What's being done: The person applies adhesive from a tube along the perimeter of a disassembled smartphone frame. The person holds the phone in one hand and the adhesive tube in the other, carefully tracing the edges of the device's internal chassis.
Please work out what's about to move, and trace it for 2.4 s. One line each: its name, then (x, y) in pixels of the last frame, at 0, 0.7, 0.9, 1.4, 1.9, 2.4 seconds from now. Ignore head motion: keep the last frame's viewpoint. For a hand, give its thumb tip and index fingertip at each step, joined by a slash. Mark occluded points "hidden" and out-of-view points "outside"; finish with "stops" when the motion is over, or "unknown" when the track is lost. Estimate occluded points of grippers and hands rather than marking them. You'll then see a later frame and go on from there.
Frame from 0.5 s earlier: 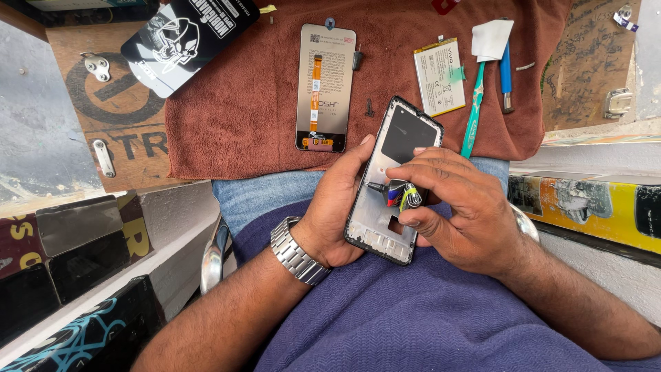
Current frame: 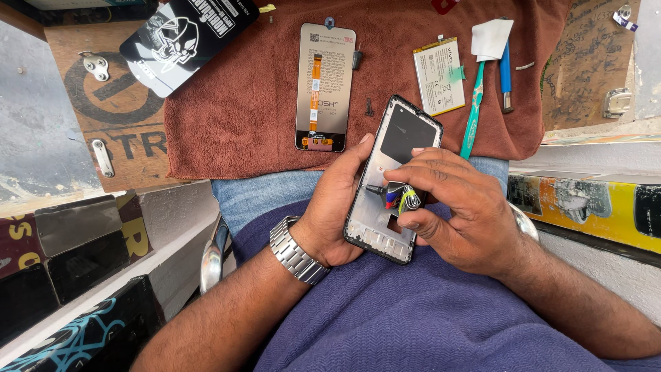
adhesive tube with black nozzle: (399, 195) (398, 198) (398, 200) (396, 205) (398, 204) (394, 209)
right hand: (400, 226)/(393, 176) (398, 229)/(392, 176) (397, 232)/(391, 180) (397, 236)/(389, 184) (399, 236)/(391, 183) (395, 242)/(387, 189)

